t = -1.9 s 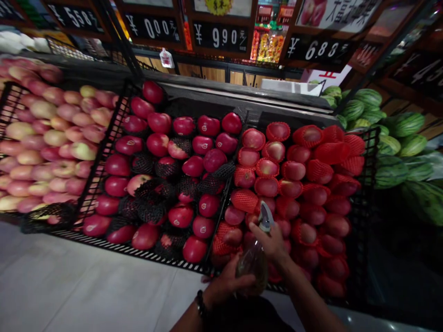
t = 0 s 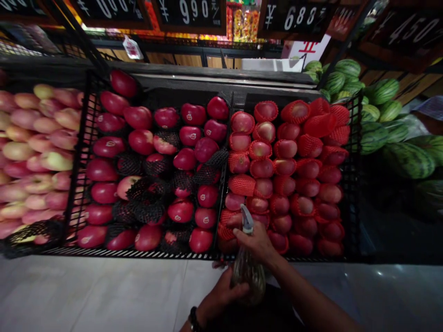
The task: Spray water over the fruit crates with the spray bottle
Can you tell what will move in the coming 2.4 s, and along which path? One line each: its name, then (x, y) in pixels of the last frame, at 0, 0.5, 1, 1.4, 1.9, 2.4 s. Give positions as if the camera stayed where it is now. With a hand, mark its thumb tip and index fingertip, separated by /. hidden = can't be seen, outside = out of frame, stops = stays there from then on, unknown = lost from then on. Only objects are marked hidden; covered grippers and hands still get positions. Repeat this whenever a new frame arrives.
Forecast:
clear spray bottle with grey nozzle: (248, 265) (322, 274) (318, 296) (315, 315) (360, 313) (350, 323)
left hand: (246, 289)/(252, 264) (265, 262)/(252, 252) (269, 245)/(262, 242) (266, 242)/(260, 240) stops
right hand: (235, 231)/(232, 225) (313, 237)/(320, 242) unknown

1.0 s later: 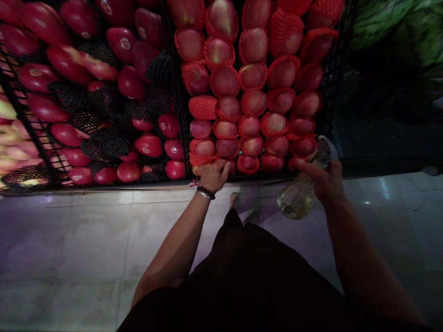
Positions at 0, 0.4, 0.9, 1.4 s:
clear spray bottle with grey nozzle: (259, 190) (255, 203) (297, 200) (287, 207)

